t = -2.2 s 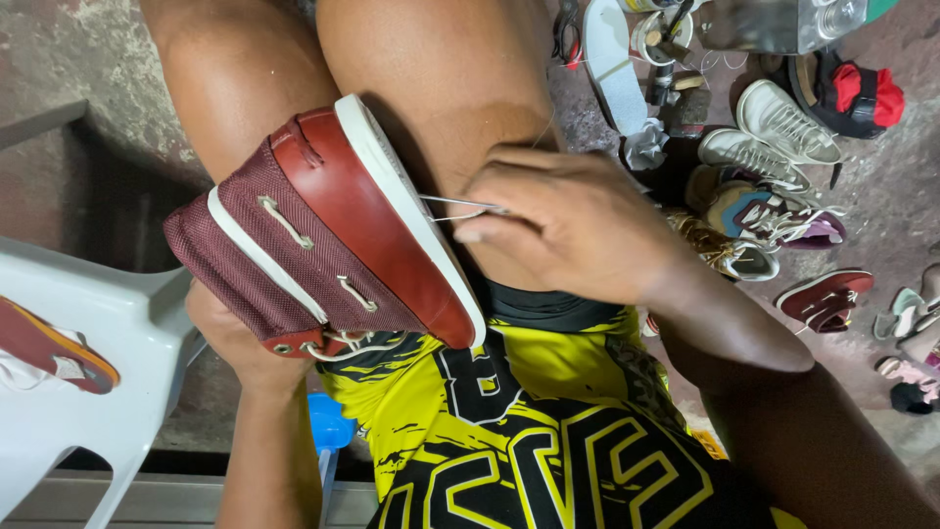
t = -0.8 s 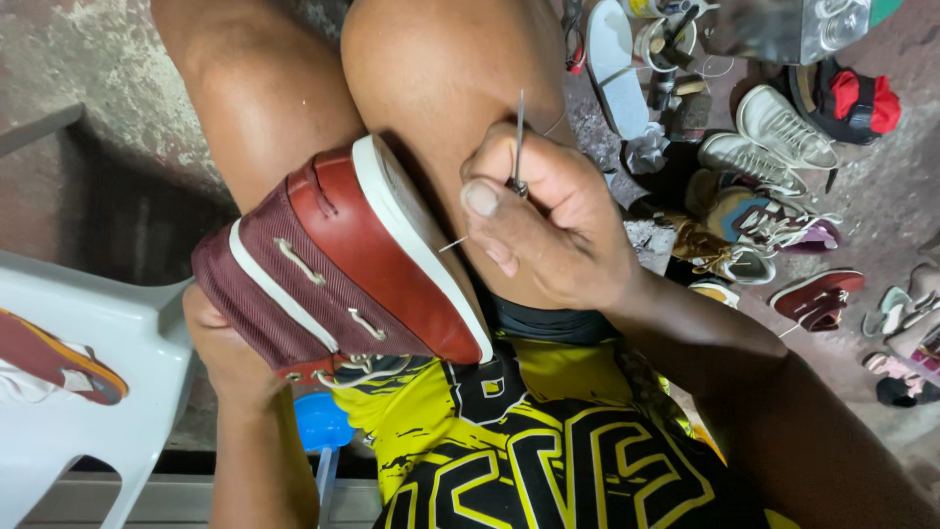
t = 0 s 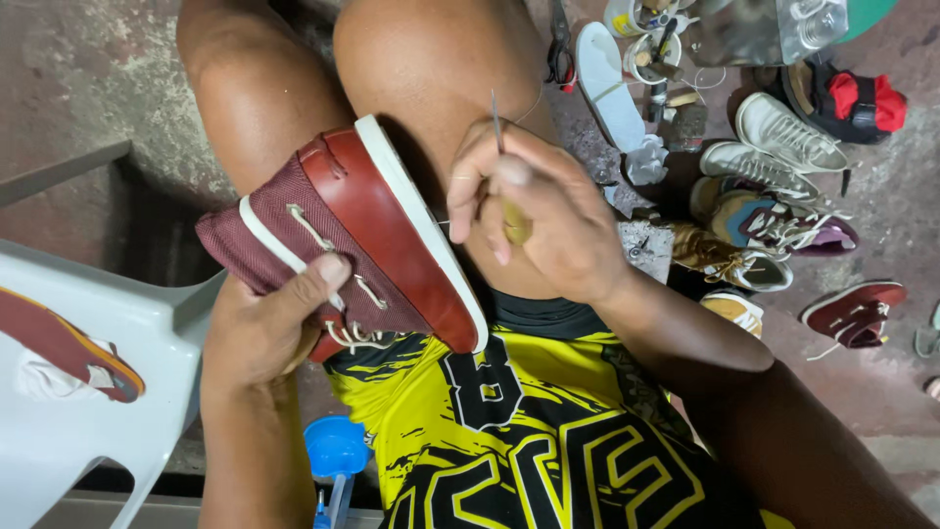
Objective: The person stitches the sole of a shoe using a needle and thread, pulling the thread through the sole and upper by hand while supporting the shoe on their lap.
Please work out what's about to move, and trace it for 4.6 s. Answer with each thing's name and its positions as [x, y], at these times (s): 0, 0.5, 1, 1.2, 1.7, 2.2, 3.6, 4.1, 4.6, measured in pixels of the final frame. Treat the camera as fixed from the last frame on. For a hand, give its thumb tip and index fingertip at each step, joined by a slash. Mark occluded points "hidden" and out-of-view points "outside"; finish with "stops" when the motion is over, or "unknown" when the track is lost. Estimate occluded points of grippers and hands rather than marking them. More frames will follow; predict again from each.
maroon high-top shoe with white sole: [352, 242] [320, 285] [339, 296] [337, 291] [343, 246] [350, 226] [396, 244] [413, 241] [370, 249]
wooden-handled stitching awl: [507, 184] [573, 151] [342, 322] [342, 311] [409, 246] [422, 224] [514, 191] [544, 179] hidden
white thread: [445, 222] [471, 174] [484, 166] [484, 166] [484, 166] [484, 166] [239, 282] hidden hidden
left hand: [331, 265]/[321, 206] [217, 281]/[228, 215] [246, 279]/[263, 222] [249, 275]/[264, 218] [309, 280]/[300, 204] [414, 261]/[392, 217] [135, 288]/[151, 296] [330, 278]/[325, 267] [276, 256]/[305, 233]
right hand: [505, 163]/[477, 203] [585, 169]/[542, 152] [407, 315]/[345, 307] [410, 311]/[347, 300] [470, 263]/[419, 236] [471, 229]/[428, 211] [484, 206]/[470, 199] [513, 196]/[503, 185] [479, 221]/[455, 211]

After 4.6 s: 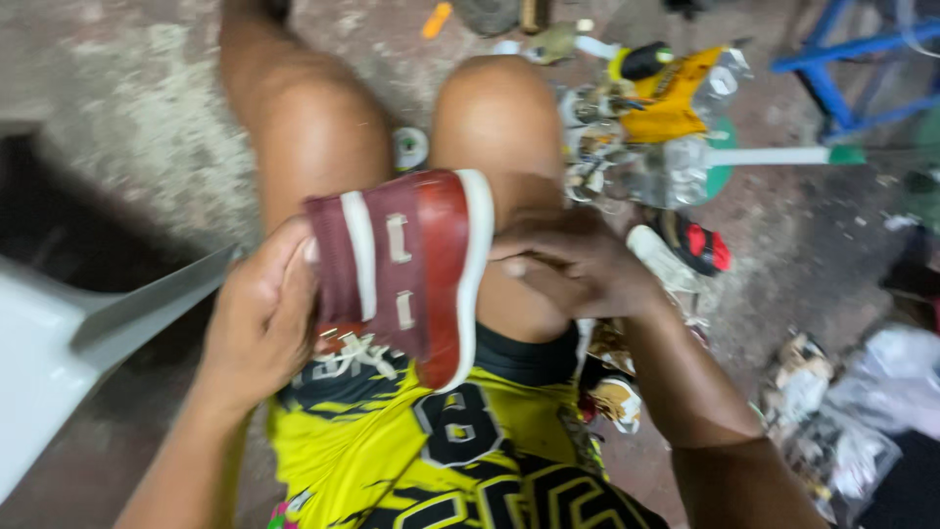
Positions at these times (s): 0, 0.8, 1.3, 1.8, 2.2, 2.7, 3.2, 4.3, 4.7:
maroon high-top shoe with white sole: [399, 276] [370, 276] [382, 265] [383, 272] [379, 271] [388, 230] [400, 211] [333, 230] [403, 224]
wooden-handled stitching awl: hidden hidden hidden hidden [586, 227] [528, 262] [518, 286] hidden hidden
white thread: hidden hidden hidden hidden [505, 251] [506, 254] [485, 293] [512, 303] [502, 264]
left hand: [301, 266]/[330, 251] [368, 251]/[373, 207] [388, 295]/[385, 212] [383, 311]/[388, 229] [356, 282]/[359, 241] [513, 284]/[514, 249] [458, 274]/[462, 227] [439, 313]/[415, 226] [532, 283]/[517, 163]
right hand: [504, 268]/[488, 256] [503, 271]/[485, 261] [509, 281]/[495, 255] [477, 279]/[537, 250] [540, 225]/[584, 224] [531, 264]/[581, 257] [485, 300]/[472, 253] [722, 300]/[738, 302] [603, 252]/[606, 206]

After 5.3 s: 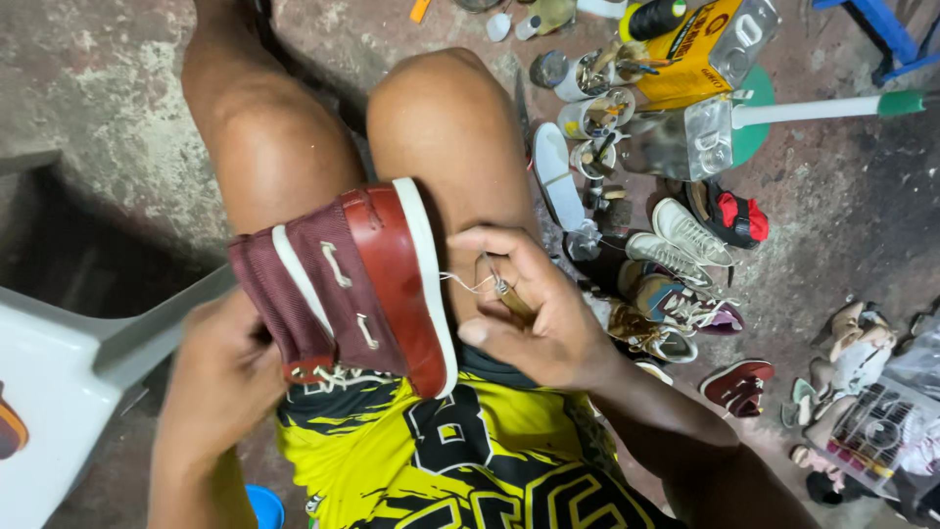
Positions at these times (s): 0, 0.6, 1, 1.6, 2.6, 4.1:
maroon high-top shoe with white sole: [352, 291] [361, 293] [349, 291] [369, 281] [341, 295] [361, 298]
wooden-handled stitching awl: [501, 287] [480, 276] [475, 274] [488, 269] [552, 231] [524, 246]
white thread: [464, 282] [464, 277] [252, 307] [471, 262] [478, 254] [473, 252]
left hand: [295, 330]/[302, 299] [243, 300]/[260, 301] [227, 309]/[162, 362] [306, 325]/[303, 285] [343, 349]/[302, 263] [285, 296]/[282, 231]
right hand: [467, 329]/[459, 243] [422, 311]/[436, 223] [407, 306]/[427, 226] [433, 303]/[448, 215] [519, 242]/[519, 253] [554, 270]/[537, 240]

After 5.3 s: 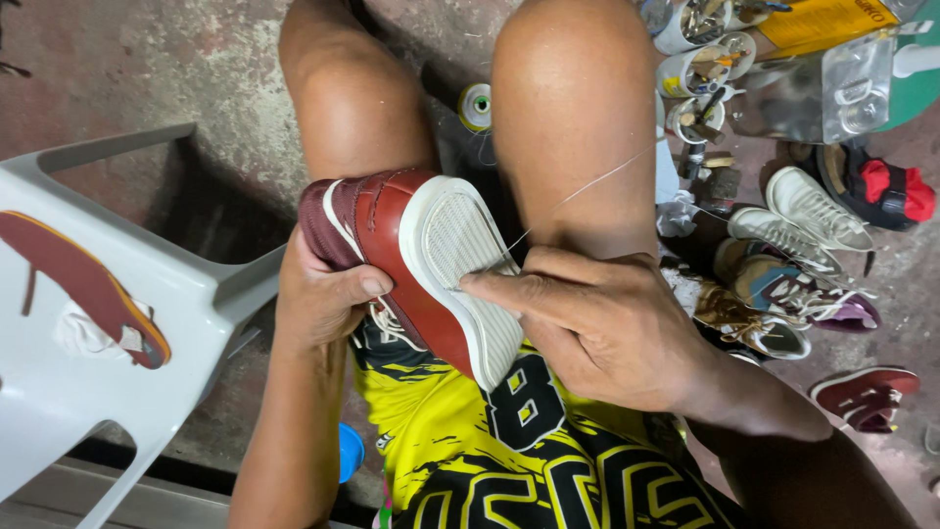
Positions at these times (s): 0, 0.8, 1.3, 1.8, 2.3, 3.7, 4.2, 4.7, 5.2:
maroon high-top shoe with white sole: [419, 272] [425, 235] [420, 228] [428, 246] [481, 253] [417, 256] [426, 259] [416, 255] [412, 256]
wooden-handled stitching awl: [461, 288] [487, 238] [479, 229] [548, 231] [615, 233] [519, 246] [528, 248] [510, 245] [514, 246]
white thread: [573, 195] [573, 195] [573, 195] [462, 232] [344, 271] hidden hidden [581, 181] hidden
left hand: [385, 280]/[375, 192] [467, 270]/[458, 213] [467, 256]/[451, 211] [460, 264]/[448, 219] [217, 243]/[208, 235] [417, 250]/[423, 193] [429, 273]/[425, 204] [420, 270]/[416, 205] [412, 288]/[411, 216]
right hand: [528, 309]/[477, 275] [519, 267]/[491, 229] [521, 247]/[490, 227] [487, 250]/[495, 241] [570, 236]/[573, 227] [543, 254]/[520, 236] [554, 254]/[532, 243] [541, 256]/[526, 237] [509, 277]/[547, 243]

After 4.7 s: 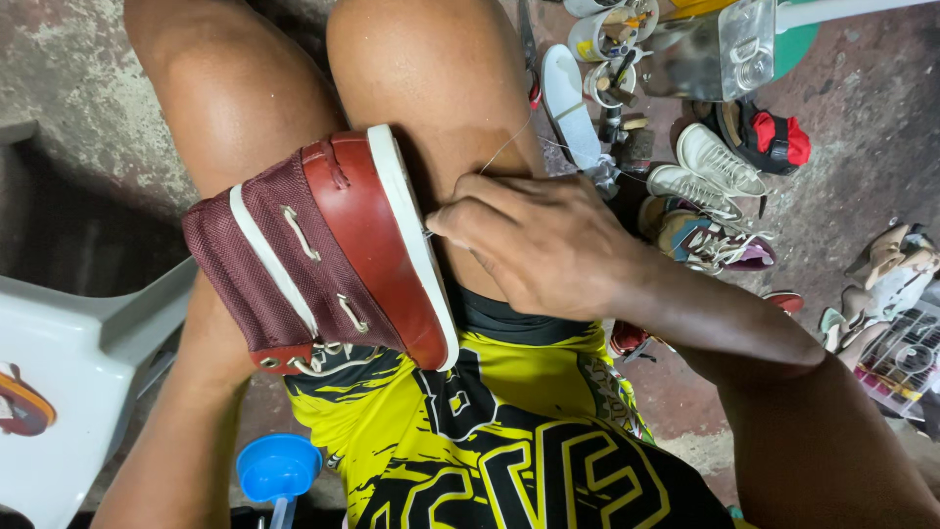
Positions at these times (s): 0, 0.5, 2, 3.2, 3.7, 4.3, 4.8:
maroon high-top shoe with white sole: [326, 256] [322, 257] [307, 212] [278, 236] [321, 226] [328, 264] [315, 257]
wooden-handled stitching awl: [430, 232] [435, 233] [534, 240] hidden hidden [465, 228] [458, 221]
white thread: [496, 154] hidden [472, 222] [550, 251] [473, 239] [450, 235] [443, 230]
left hand: [333, 272]/[317, 198] [326, 293]/[313, 211] [436, 261]/[439, 230] [467, 287]/[433, 159] [494, 279]/[461, 135] [305, 289]/[301, 272] [223, 272]/[229, 263]
right hand: [465, 240]/[447, 222] [434, 267]/[470, 225] [462, 306]/[453, 221] [819, 239]/[835, 239] [508, 223]/[489, 170] [402, 281]/[419, 157] [388, 279]/[403, 153]

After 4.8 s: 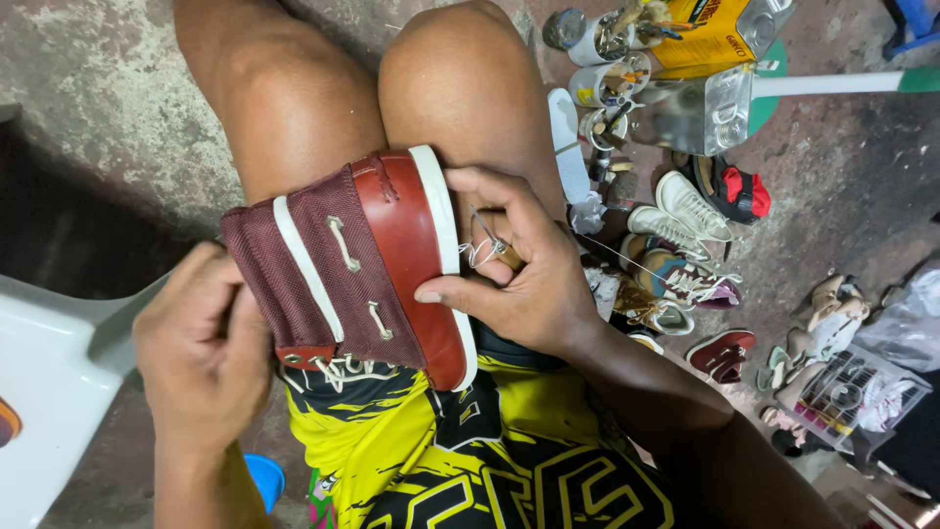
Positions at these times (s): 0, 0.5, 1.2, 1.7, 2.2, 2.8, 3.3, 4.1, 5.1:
maroon high-top shoe with white sole: [355, 270] [353, 260] [359, 269] [357, 264] [365, 266] [365, 266] [351, 278] [354, 300] [337, 302]
wooden-handled stitching awl: [498, 245] [494, 247] [525, 255] [481, 242] [510, 233] [498, 232] [628, 201] [557, 205] [501, 290]
white thread: [477, 251] [198, 277] [474, 244] [457, 253] [466, 245] [470, 246] [539, 230] [500, 250] [497, 250]
left hand: [263, 280]/[265, 270] [138, 279]/[102, 342] [329, 312]/[320, 281] [300, 284]/[268, 275] [296, 299]/[299, 269] [319, 275]/[295, 245] [349, 349]/[275, 238] [348, 354]/[288, 250] [249, 294]/[211, 196]
right hand: [424, 296]/[451, 176] [419, 286]/[444, 176] [491, 309]/[510, 168] [438, 324]/[470, 193] [445, 295]/[467, 186] [441, 297]/[463, 189] [600, 213]/[591, 230] [533, 208]/[532, 243] [536, 298]/[517, 270]

